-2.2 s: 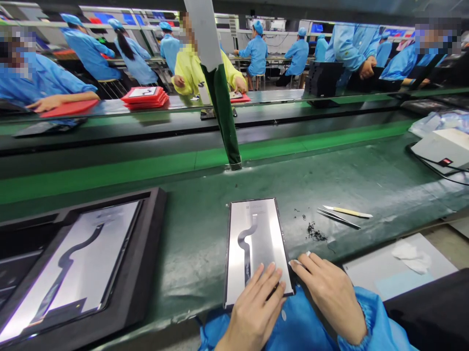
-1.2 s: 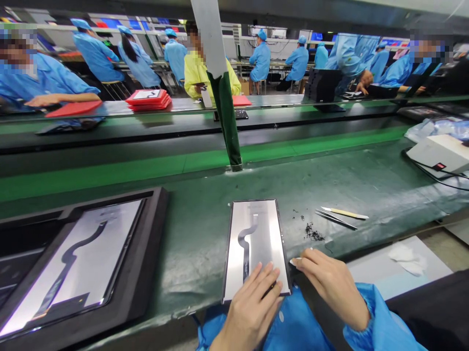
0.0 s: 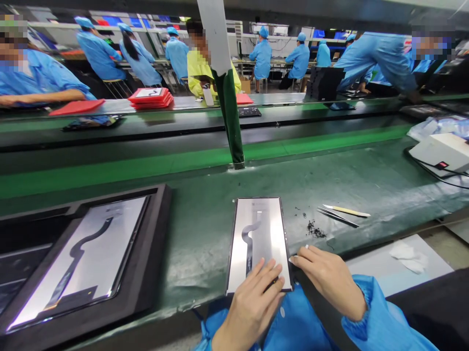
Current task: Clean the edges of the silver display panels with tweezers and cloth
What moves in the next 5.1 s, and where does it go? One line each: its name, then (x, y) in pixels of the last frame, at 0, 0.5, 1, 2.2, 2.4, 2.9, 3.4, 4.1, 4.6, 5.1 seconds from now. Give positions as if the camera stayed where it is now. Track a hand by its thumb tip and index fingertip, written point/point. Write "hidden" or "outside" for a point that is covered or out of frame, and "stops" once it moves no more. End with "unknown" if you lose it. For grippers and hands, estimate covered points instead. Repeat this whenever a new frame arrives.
right hand: (299, 258)/(292, 265) (297, 259)/(293, 267) (299, 260)/(292, 267) (301, 264)/(294, 263) (300, 268)/(293, 265) (302, 269)/(294, 265) (300, 265)/(292, 266) stops

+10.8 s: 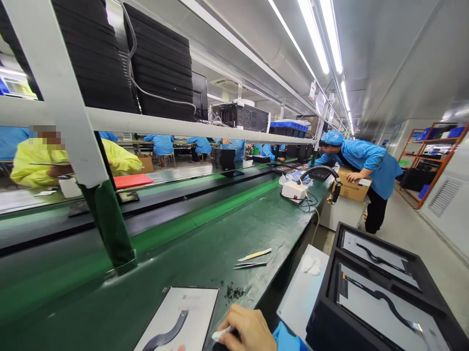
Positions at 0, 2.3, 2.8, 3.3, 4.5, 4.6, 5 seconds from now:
small white cleaning cloth: (221, 334) hidden hidden outside outside stops

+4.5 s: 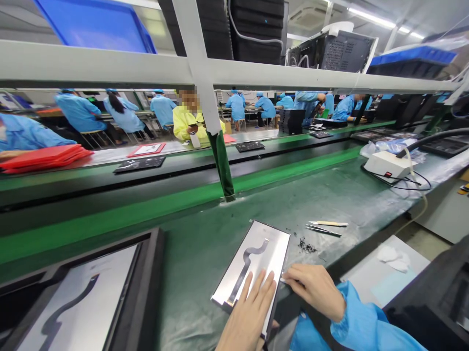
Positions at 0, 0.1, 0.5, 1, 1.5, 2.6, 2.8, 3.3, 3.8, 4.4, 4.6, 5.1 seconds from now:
left hand: (259, 314)/(278, 281) (258, 314)/(277, 281) (256, 314)/(277, 280) (257, 316)/(278, 281) (250, 319)/(277, 281) (246, 327)/(277, 281) (246, 325)/(277, 281) (245, 330)/(276, 282) (246, 330)/(277, 282) (248, 329)/(277, 280) stops

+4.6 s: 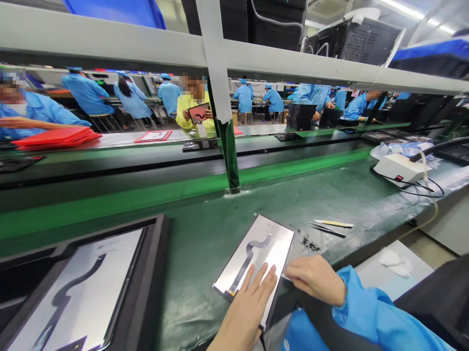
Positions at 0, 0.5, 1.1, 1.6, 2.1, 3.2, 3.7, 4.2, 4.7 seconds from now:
silver display panel with ribbon cable: (256, 267) (256, 266) (257, 267) (256, 267) (257, 266) (261, 268) (259, 268) (259, 268) (262, 276)
small white cleaning cloth: (286, 276) (288, 276) (288, 277) (287, 275) (289, 277) (303, 275) (301, 296) (299, 323) (306, 272)
left hand: (246, 317)/(278, 274) (248, 315)/(278, 275) (248, 314)/(278, 276) (246, 317)/(279, 275) (246, 318)/(278, 277) (308, 328)/(289, 271) unknown
right hand: (289, 272)/(290, 283) (291, 270)/(290, 281) (290, 272)/(289, 280) (290, 274)/(292, 284) (291, 271)/(290, 280) (305, 272)/(301, 281) unknown

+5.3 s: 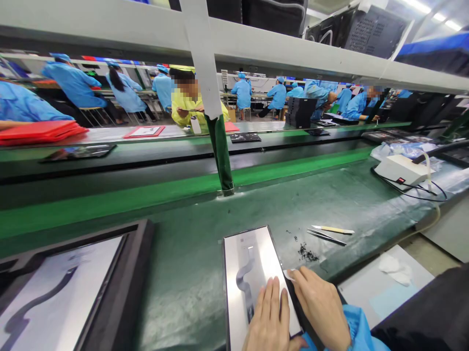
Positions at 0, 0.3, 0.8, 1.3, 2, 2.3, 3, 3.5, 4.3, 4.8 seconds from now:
left hand: (301, 338)/(286, 290) (303, 336)/(285, 292) (309, 335)/(286, 291) (309, 331)/(286, 291) (306, 329)/(286, 290) (306, 327)/(286, 291) (308, 330)/(286, 291) (310, 333)/(287, 289) (307, 329)/(285, 290) (303, 327)/(284, 289)

